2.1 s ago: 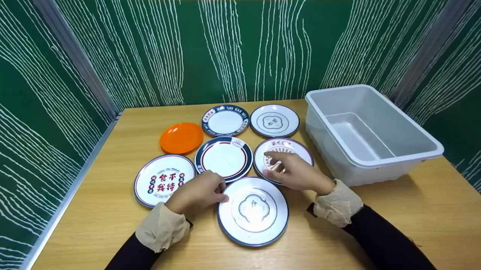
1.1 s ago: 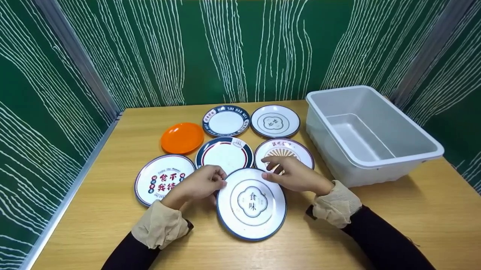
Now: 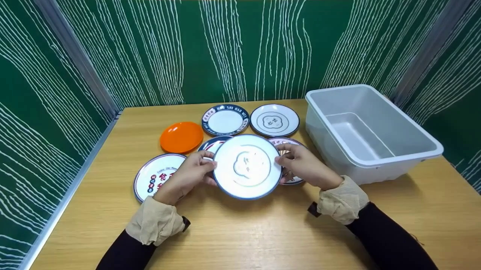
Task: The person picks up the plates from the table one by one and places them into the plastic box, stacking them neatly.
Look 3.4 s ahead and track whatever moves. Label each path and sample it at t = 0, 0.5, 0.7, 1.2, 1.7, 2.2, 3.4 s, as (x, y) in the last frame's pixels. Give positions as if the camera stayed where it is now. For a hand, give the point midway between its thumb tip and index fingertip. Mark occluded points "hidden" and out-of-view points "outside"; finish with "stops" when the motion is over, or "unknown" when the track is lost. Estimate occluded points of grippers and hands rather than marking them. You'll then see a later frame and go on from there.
white plate with blue rim and flower outline: (247, 167) (251, 158) (258, 149) (283, 125) (320, 104) (353, 95) (356, 122)
left hand: (227, 159) (226, 149) (220, 148) (188, 154) (171, 159) (160, 162) (157, 169)
right hand: (283, 153) (290, 144) (297, 136) (325, 116) (366, 97) (396, 89) (387, 118)

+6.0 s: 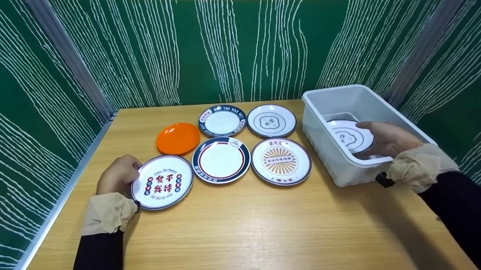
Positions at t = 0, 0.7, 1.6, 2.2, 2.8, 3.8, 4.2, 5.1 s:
white plate with red Chinese characters: (162, 182) (162, 182) (160, 177) (180, 162) (201, 147) (223, 133) (238, 127) (302, 111)
left hand: (149, 173) (149, 171) (146, 160) (161, 150) (181, 145) (202, 141) (198, 142) (171, 145)
right hand: (363, 126) (372, 118) (332, 103) (297, 112) (270, 119) (259, 122) (274, 116) (342, 102)

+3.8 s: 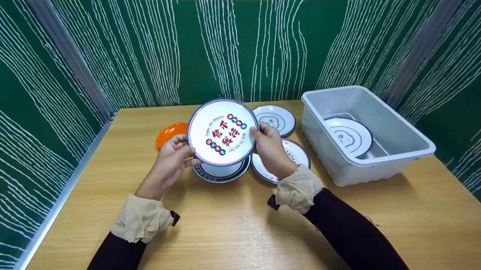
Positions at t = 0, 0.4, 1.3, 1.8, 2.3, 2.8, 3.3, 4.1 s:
white plate with red Chinese characters: (223, 132) (238, 126) (302, 111) (336, 109) (352, 107) (357, 115) (349, 123) (350, 130)
left hand: (202, 140) (198, 141) (171, 144) stops
right hand: (259, 122) (274, 116) (340, 102) (376, 105) (393, 107) (395, 111) (376, 119) (371, 128)

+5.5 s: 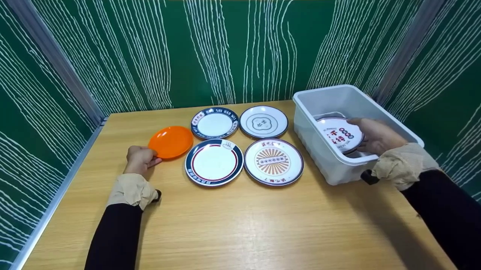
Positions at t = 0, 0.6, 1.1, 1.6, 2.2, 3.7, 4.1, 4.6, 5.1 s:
small orange plate: (171, 143) (171, 143) (170, 142) (173, 134) (195, 127) (240, 130) (244, 127) (258, 121) (286, 117)
left hand: (164, 150) (163, 150) (164, 148) (166, 139) (184, 129) (231, 141) (235, 141) (224, 140) (199, 146)
right hand: (356, 123) (356, 120) (349, 113) (333, 108) (310, 108) (269, 121) (272, 118) (288, 113) (318, 110)

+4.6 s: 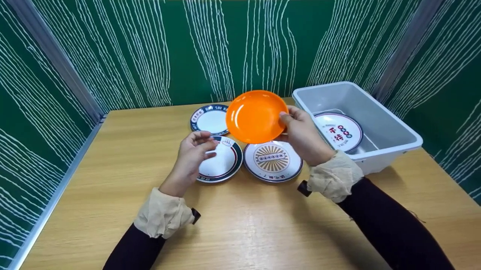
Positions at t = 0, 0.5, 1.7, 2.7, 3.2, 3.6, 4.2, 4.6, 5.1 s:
small orange plate: (257, 117) (285, 113) (348, 103) (339, 117) (336, 122) (336, 126) (335, 126) (336, 128) (335, 130)
left hand: (224, 136) (198, 142) (196, 151) (198, 154) (200, 152) (199, 151) (199, 156) (200, 154) (202, 146)
right hand: (288, 108) (318, 106) (380, 99) (367, 111) (360, 120) (357, 124) (353, 117) (358, 117) (361, 118)

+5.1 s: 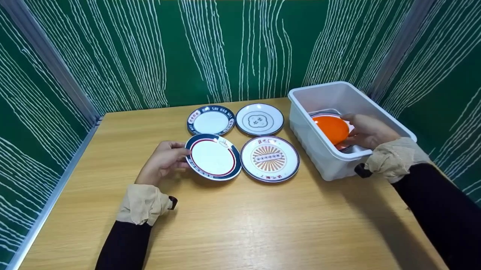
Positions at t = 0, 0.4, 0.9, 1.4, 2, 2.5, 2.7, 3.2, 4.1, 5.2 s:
plate with navy rim and red ring: (213, 157) (214, 156) (214, 153) (210, 144) (218, 129) (224, 124) (227, 123) (235, 125) (283, 110) (349, 104)
left hand: (199, 147) (200, 143) (201, 140) (195, 133) (196, 124) (202, 125) (207, 126) (218, 135) (210, 134) (204, 126)
right hand: (356, 117) (352, 118) (347, 114) (336, 107) (311, 101) (280, 112) (271, 117) (271, 121) (320, 104) (391, 93)

